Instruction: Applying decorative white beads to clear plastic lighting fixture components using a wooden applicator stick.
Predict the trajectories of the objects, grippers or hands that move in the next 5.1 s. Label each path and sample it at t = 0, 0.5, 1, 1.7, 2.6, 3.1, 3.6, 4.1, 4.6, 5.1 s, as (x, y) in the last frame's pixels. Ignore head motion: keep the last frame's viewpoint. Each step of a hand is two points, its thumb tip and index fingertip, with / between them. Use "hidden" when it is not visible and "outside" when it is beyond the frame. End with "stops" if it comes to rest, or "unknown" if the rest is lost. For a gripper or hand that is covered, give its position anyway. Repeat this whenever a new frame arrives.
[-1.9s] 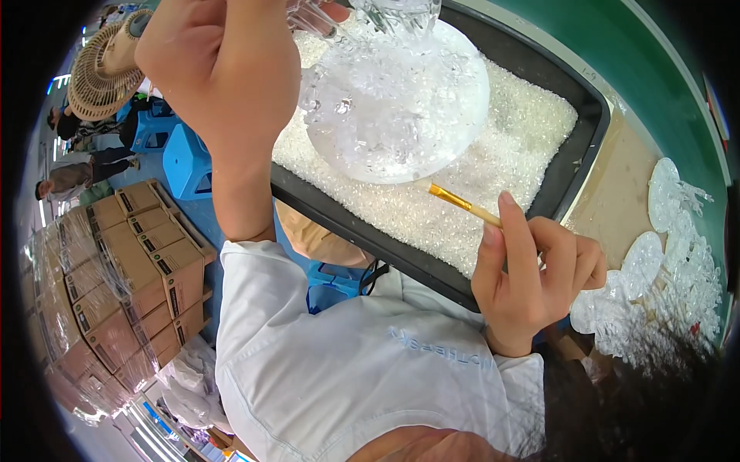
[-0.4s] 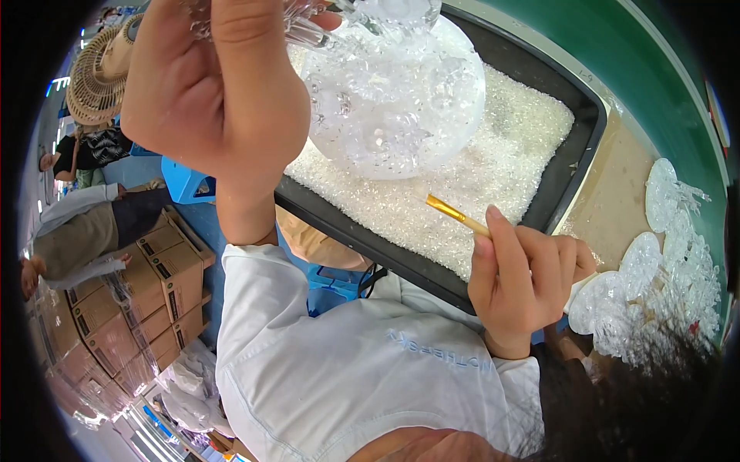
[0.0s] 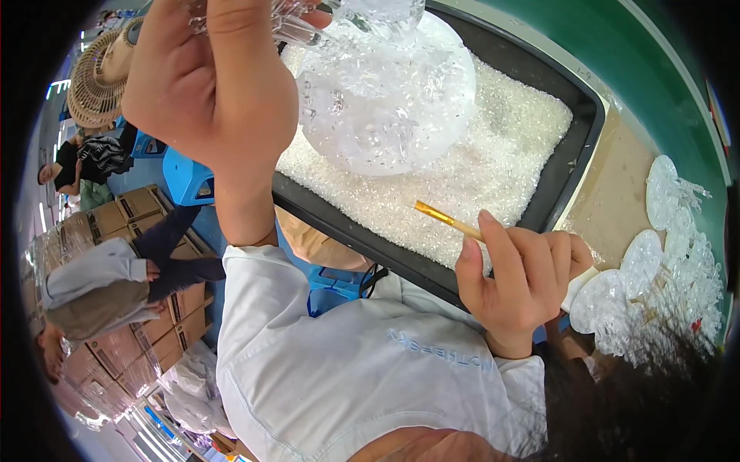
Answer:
wooden brush with gold ferrule: (474, 233) (496, 236) (483, 239) (505, 248) (498, 289) (487, 292) (519, 275) (513, 283) (520, 285) (496, 351)
clear plastic ornament with round base: (379, 81) (418, 146) (413, 147) (404, 135) (392, 123) (404, 123) (416, 135) (431, 134) (431, 136) (438, 138)
left hand: outside outside/(305, 17) (271, 2)/(300, 20) outside/(358, 0) outside outside (274, 8)/(309, 3) outside/(329, 3) (305, 10)/(327, 19) (309, 94)/(305, 72)
right hand: (479, 234)/(487, 215) (501, 242)/(507, 226) (492, 244)/(495, 226) (505, 253)/(504, 237) (494, 299)/(505, 297) (487, 307)/(492, 303) (516, 291)/(524, 287) (510, 286)/(522, 287) (514, 292)/(522, 289) (505, 353)/(535, 406)

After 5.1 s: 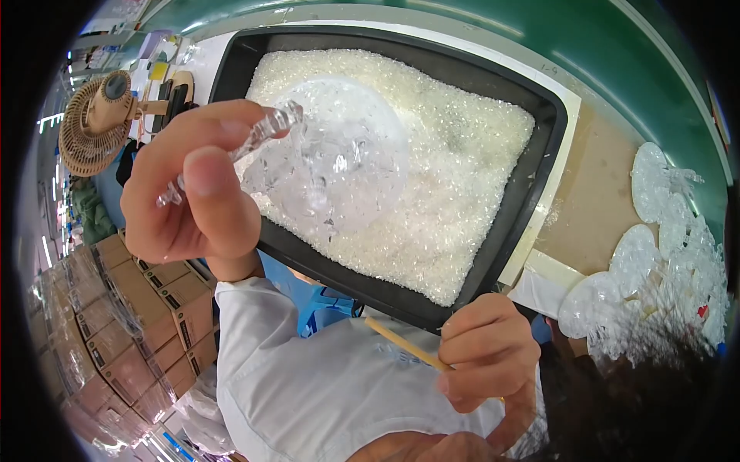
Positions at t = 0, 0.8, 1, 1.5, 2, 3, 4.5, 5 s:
wooden brush with gold ferrule: (432, 362) (438, 345) (456, 329) (476, 302) (451, 277) (441, 268) (493, 260) (495, 257)
clear plastic ornament with round base: (324, 156) (336, 169) (347, 179) (338, 163) (369, 179) (404, 203) (343, 218) (325, 209)
left hand: (201, 147)/(212, 124) (254, 260)/(248, 187) (275, 288)/(267, 210) (244, 78)/(268, 65) (272, 111)/(283, 92) (258, 145)/(269, 96) (313, 118)/(317, 115) (307, 97)/(314, 94)
right hand: (452, 365)/(467, 425) (451, 360)/(448, 408) (455, 355)/(454, 370) (478, 313)/(474, 319) (461, 290)/(465, 285) (436, 271)/(436, 270) (515, 288)/(524, 291) (516, 277)/(522, 275)

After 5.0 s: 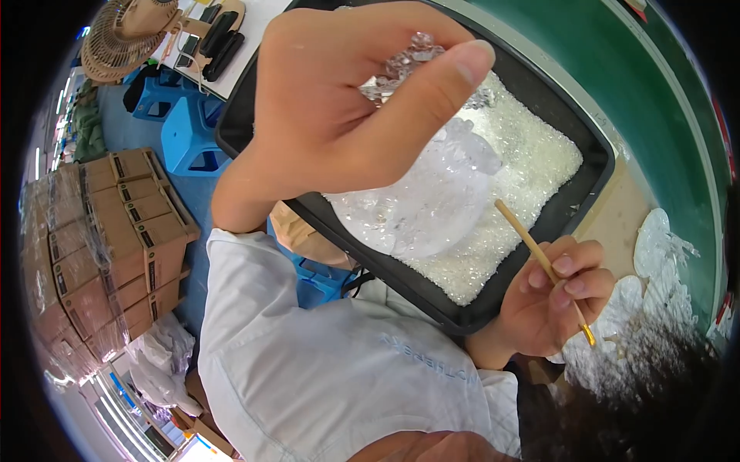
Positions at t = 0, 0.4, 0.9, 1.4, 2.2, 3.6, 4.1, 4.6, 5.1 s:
wooden brush with gold ferrule: (548, 269) (545, 271) (543, 301) (541, 372) (523, 358) (570, 346) (560, 292) (557, 283) (552, 286)
clear plastic ornament with round base: (425, 179) (428, 173) (426, 124) (665, 107) (719, 296) stops
clear plastic ornament with round base: (656, 241) (656, 241) (656, 241) (656, 241) (654, 213) (503, 156) (509, 193) (514, 200) (518, 214)
left hand: (475, 64)/(468, 64) (447, 43)/(445, 40) outside unknown
right hand: (563, 291)/(567, 290) (558, 291)/(564, 290) (544, 314)/(544, 303) (540, 357)/(542, 366) (534, 343)/(532, 352) (573, 296)/(579, 291) (550, 281)/(563, 292) (546, 274)/(555, 281) (537, 271)/(554, 281)

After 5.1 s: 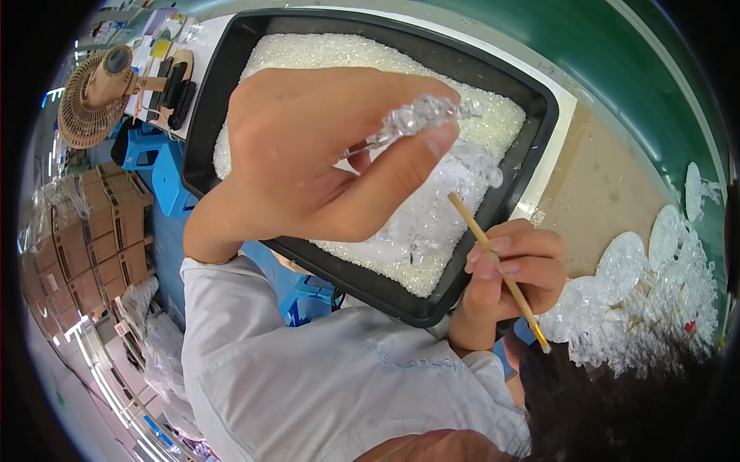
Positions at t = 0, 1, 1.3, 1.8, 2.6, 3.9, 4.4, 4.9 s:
wooden brush with gold ferrule: (502, 270) (481, 283) (493, 266) (494, 275) (494, 288) (521, 376) (551, 386) (572, 395)
clear plastic ornament with round base: (439, 196) (448, 194) (429, 189) (424, 180) (454, 202) (522, 316) (566, 332) (591, 352)
left hand: (419, 127)/(431, 98) (416, 146)/(432, 116) (409, 125)/(425, 99) (395, 103)/(412, 84) (415, 148)/(442, 115) (574, 286)/(600, 267) (596, 307)/(609, 277) (624, 337)/(633, 315)
right hand: (479, 256)/(505, 265) (437, 232)/(457, 242) (460, 243)/(487, 249) (465, 264)/(485, 268) (470, 277)/(490, 279) (504, 381)/(515, 370) (530, 383)/(544, 384) (557, 401)/(566, 393)

